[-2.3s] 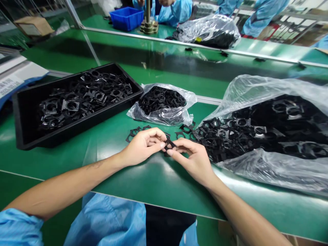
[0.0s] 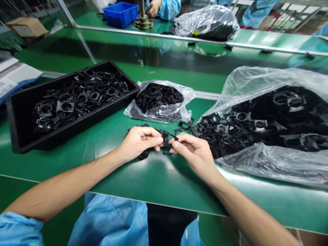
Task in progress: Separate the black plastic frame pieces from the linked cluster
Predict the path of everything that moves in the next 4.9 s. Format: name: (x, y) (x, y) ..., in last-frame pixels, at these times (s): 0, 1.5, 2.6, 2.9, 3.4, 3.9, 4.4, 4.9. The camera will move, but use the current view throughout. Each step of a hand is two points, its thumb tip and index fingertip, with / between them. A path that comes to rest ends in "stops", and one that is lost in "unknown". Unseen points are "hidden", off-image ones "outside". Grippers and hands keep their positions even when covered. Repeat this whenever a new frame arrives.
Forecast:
left hand: (168, 138)/(161, 143) (168, 139)/(161, 145) (166, 139)/(165, 138) (166, 140)/(163, 140) (168, 141)/(164, 143) (167, 141)/(164, 141) (167, 140)/(165, 138) (166, 142)/(165, 143)

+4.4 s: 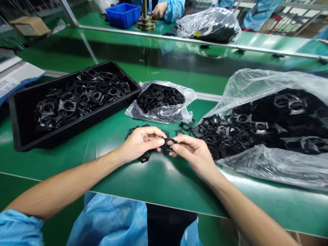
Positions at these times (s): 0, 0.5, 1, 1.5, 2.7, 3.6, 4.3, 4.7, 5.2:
left hand: (168, 141)/(166, 139) (168, 143)/(166, 144) (169, 145)/(167, 143) (167, 141)/(166, 139) (169, 145)/(166, 144) (166, 136)/(166, 142) (168, 142)/(163, 145) (167, 146)/(167, 143) (167, 142)/(164, 145)

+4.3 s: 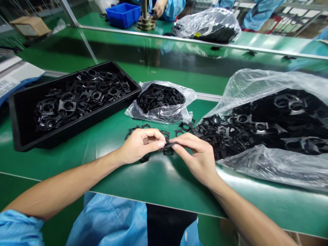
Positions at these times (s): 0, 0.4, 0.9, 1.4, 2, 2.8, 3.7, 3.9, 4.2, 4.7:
left hand: (168, 142)/(163, 145) (167, 146)/(166, 143) (167, 142)/(164, 145) (166, 142)/(165, 144) (168, 141)/(165, 138) (168, 143)/(166, 142) (169, 140)/(166, 138) (168, 141)/(166, 139) (164, 140)/(166, 140) (165, 140)/(169, 139)
right hand: (172, 143)/(166, 144) (172, 142)/(169, 144) (168, 149)/(172, 150) (170, 146)/(175, 151) (170, 145)/(172, 143) (170, 150)/(171, 145) (171, 142)/(171, 141) (169, 145)/(169, 143) (171, 143)/(170, 136) (170, 143)/(172, 137)

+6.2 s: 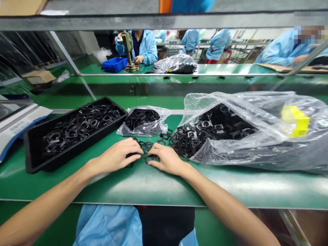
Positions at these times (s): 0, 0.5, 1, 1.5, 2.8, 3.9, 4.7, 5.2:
black plastic square frame piece: (150, 160) (149, 165) (144, 160) (147, 161) (146, 144) (145, 144) (146, 145) (145, 142)
thin black plastic ring piece: hidden (158, 141) (148, 147) (157, 136) (151, 144) stops
left hand: (140, 154)/(143, 154) (158, 136)/(158, 138) (146, 143)/(150, 145) (150, 164)/(145, 161) (148, 147)/(151, 141) (148, 150)/(151, 142) (149, 150)/(152, 143) (146, 143)/(147, 141)
right hand: (148, 162)/(147, 157) (150, 167)/(147, 164) (153, 136)/(149, 143) (157, 135)/(161, 134) (149, 142)/(152, 143) (148, 142)/(151, 144) (148, 144)/(152, 144) (148, 145)/(153, 142)

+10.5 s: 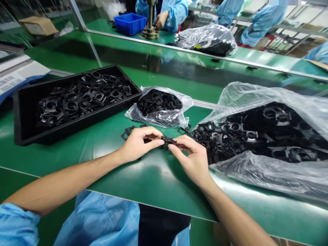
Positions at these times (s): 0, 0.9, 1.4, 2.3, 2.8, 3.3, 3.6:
black plastic square frame piece: (169, 141) (169, 142) (169, 142) (168, 145) (169, 149) (168, 148) (168, 141)
thin black plastic ring piece: (169, 141) (169, 142) (169, 142) (168, 144) (169, 149) (168, 148) (168, 140)
left hand: (164, 141)/(163, 140) (168, 145)/(163, 148) (167, 143)/(161, 149) (168, 147)/(162, 148) (168, 153)/(163, 153) (168, 151)/(164, 149) (167, 141)/(163, 139)

